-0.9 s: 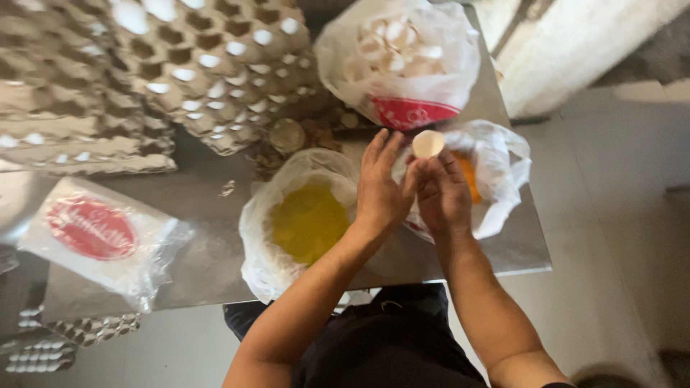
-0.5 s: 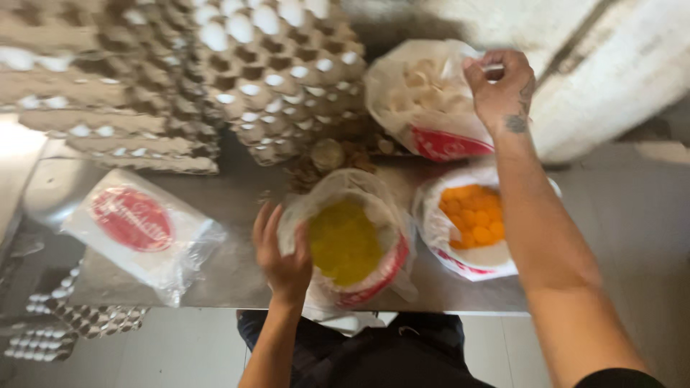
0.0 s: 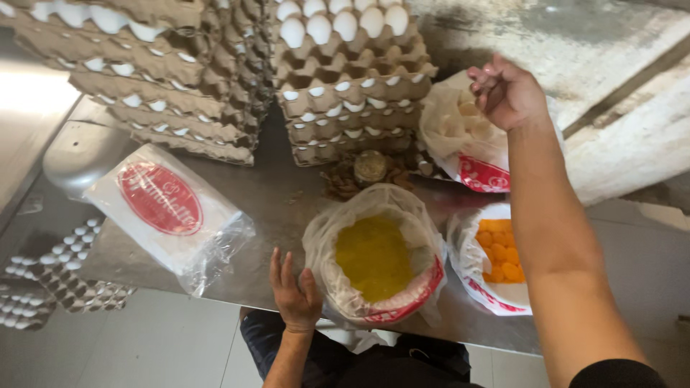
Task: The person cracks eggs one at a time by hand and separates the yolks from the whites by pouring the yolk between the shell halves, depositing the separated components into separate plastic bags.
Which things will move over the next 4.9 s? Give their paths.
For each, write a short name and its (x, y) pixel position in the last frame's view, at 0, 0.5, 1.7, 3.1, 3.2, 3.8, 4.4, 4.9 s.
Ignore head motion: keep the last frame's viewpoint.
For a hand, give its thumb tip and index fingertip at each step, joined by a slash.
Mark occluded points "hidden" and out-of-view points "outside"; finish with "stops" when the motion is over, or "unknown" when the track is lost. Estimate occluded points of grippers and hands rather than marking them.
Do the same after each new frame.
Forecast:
white egg: (397, 18) (387, 18) (390, 170) (402, 224) (401, 222) (389, 223) (393, 222) (378, 209)
white eggshell half: hidden hidden hidden hidden hidden hidden (368, 223) (415, 230)
left hand: (305, 270)/(287, 255) (301, 269)/(282, 254) (299, 264)/(281, 248) (395, 217)/(391, 210) (387, 210)/(387, 204) (378, 228)/(374, 212) (372, 227)/(361, 210) (366, 208)/(365, 194)
right hand: (490, 64)/(488, 66) (401, 38)/(381, 3) (393, 174)/(396, 160) (407, 234)/(402, 213) (408, 234)/(405, 213) (404, 233)/(407, 210) (397, 233)/(402, 210) (409, 242)/(441, 208)

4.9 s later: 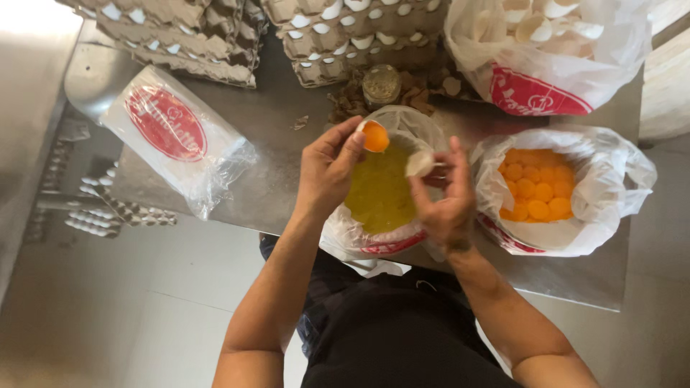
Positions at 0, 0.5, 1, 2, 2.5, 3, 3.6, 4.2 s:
white egg: (373, 137) (376, 132) (375, 134) (537, 153) hidden hidden hidden hidden
white egg: hidden hidden hidden hidden outside outside outside (400, 85)
white eggshell half: (419, 164) (364, 181) (382, 184) (543, 167) hidden hidden hidden hidden
left hand: (362, 137)/(364, 122) (360, 130)/(365, 120) (359, 129)/(369, 118) (522, 155)/(526, 135) (409, 146)/(395, 115) (303, 203)/(280, 185) (296, 204)/(277, 188) (296, 204)/(277, 189)
right hand: (412, 177)/(453, 138) (355, 199)/(413, 141) (377, 202)/(428, 140) (544, 181)/(576, 164) outside outside outside (391, 92)/(400, 70)

